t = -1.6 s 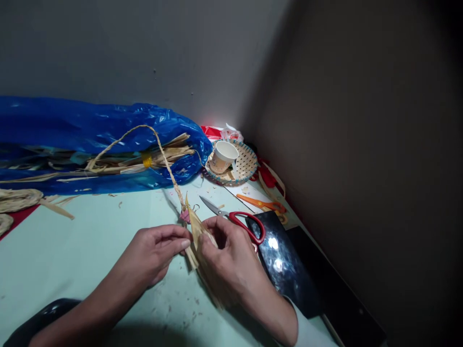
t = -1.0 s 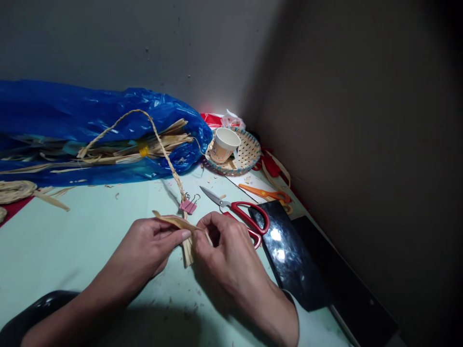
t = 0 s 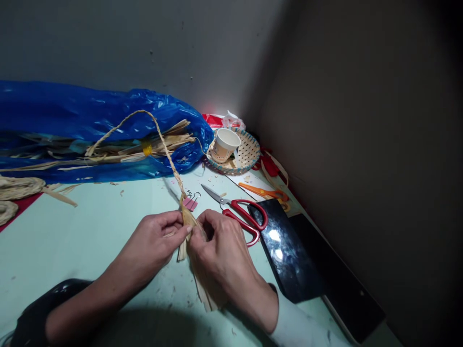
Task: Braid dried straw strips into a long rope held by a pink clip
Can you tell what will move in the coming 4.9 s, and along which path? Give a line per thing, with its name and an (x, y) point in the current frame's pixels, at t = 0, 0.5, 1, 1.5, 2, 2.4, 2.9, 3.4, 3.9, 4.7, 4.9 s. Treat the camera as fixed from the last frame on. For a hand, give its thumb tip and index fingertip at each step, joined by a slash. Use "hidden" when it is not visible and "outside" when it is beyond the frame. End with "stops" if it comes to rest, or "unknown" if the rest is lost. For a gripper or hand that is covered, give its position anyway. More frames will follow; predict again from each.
braided straw rope: (164, 146) (161, 143) (155, 142) (157, 142) (157, 142) (159, 143) (160, 148) (161, 150) (160, 151) (158, 148) (157, 148)
long wide straw strip: (200, 265) (200, 268) (205, 248) (196, 268) (204, 264) (196, 246) (192, 240) (192, 248) (193, 241) (196, 293) (203, 295)
narrow split straw strip: hidden hidden (213, 211) (328, 211) (321, 261) stops
left hand: (203, 236)/(197, 232) (201, 236)/(196, 234) (200, 231)/(194, 234) (197, 228)/(192, 231) (190, 221)/(190, 228) (185, 221)/(180, 212) (185, 226)/(185, 224) (187, 223)/(186, 225) (191, 226)/(188, 228) (194, 225)/(186, 228) (195, 228)/(187, 232)
right hand: (196, 231)/(199, 238) (197, 233)/(196, 238) (224, 211)/(228, 224) (358, 231)/(347, 225) (197, 232)/(193, 231) (205, 251)/(198, 253) (197, 245)/(197, 264) (198, 267)/(200, 277) (196, 273)/(186, 277) (195, 239)/(195, 242) (201, 233)/(199, 242)

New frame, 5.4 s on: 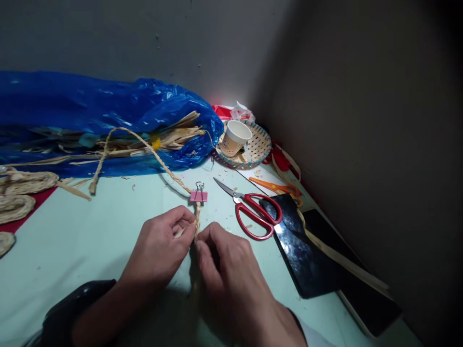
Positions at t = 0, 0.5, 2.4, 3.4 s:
long wide straw strip: (195, 280) (171, 290) (247, 299) (251, 311)
right hand: (202, 243)/(200, 258) (201, 256)/(188, 261) (196, 226)/(201, 246) (200, 226)/(196, 246)

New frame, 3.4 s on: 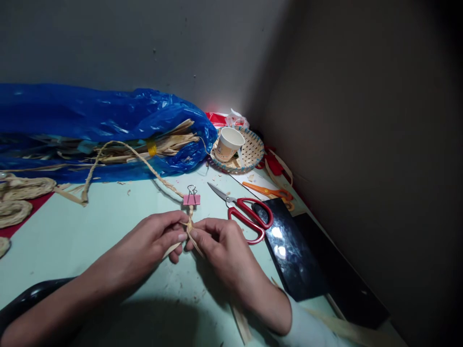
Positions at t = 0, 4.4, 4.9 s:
braided straw rope: (147, 164) (139, 155) (136, 157)
long wide straw strip: (237, 313) (233, 251) (232, 252)
thin curved straw strip: (286, 169) (291, 156) (277, 151)
left hand: (194, 229)/(190, 243) (189, 221)/(181, 244) (196, 226)/(186, 244)
right hand: (192, 231)/(187, 250) (287, 168)/(289, 163) (273, 171)/(277, 162)

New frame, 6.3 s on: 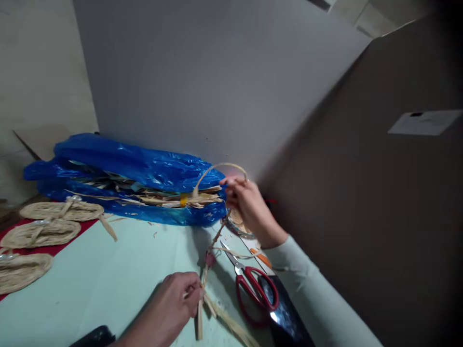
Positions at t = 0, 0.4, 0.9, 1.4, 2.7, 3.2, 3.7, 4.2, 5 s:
braided straw rope: (230, 210) (244, 217) (235, 213) (231, 218) (218, 217) (217, 216) (217, 215) stops
long wide straw strip: (230, 323) (235, 336) (236, 329) (232, 326) (228, 323) outside outside outside outside
left hand: (201, 290)/(194, 306) (203, 289)/(195, 308) (208, 275)/(195, 293) (206, 273)/(194, 289) (203, 283)/(184, 304) (203, 294)/(188, 306) (204, 290)/(188, 308) (206, 293)/(193, 311) (205, 299)/(198, 307)
right hand: (225, 183)/(219, 188) (261, 168)/(258, 170) (262, 177)/(265, 185) (223, 253)/(220, 257) (221, 261)/(219, 264) (200, 291)/(199, 314) (204, 303)/(200, 324) (203, 308)/(199, 331) (207, 299)/(196, 307)

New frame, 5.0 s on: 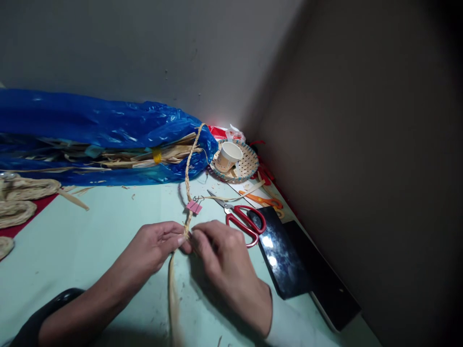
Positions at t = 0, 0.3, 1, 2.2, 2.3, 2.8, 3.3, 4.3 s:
braided straw rope: (189, 160) (189, 161) (190, 159) (188, 184) (188, 184) (188, 175) (188, 167) (191, 160)
long wide straw strip: (173, 294) (163, 293) (166, 295) hidden hidden hidden (171, 268) (161, 299)
short flat straw strip: hidden hidden hidden hidden hidden (167, 149) (164, 139) (195, 269)
left hand: (193, 237)/(189, 245) (195, 242)/(188, 243) (195, 238)/(189, 245) (184, 243)/(185, 245) (183, 245)/(184, 245) (182, 245)/(184, 244) (183, 241)/(186, 245) (192, 237)/(193, 228)
right hand: (195, 238)/(187, 246) (183, 241)/(179, 250) (196, 243)/(196, 257) (173, 154)/(175, 148) (173, 155)/(175, 147) (178, 143)/(176, 145) (200, 132)/(209, 141) (217, 242)/(229, 237)

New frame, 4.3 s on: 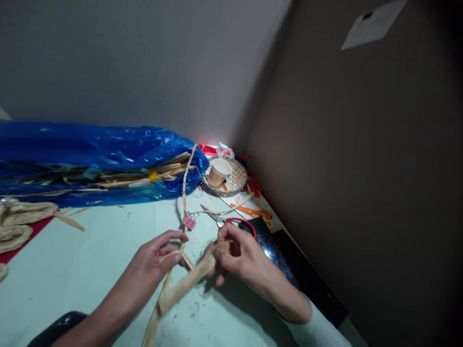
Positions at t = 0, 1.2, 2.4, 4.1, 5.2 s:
braided straw rope: (185, 178) (188, 169) (187, 185) stops
slender straw strip: hidden hidden hidden (155, 160) (183, 142)
left hand: (187, 251)/(188, 242) (184, 262)/(194, 253) (183, 257)/(192, 249) stops
right hand: (209, 253)/(220, 249) (102, 148)/(86, 140) (169, 157)/(171, 152) (159, 161)/(157, 154) (214, 138)/(210, 153)

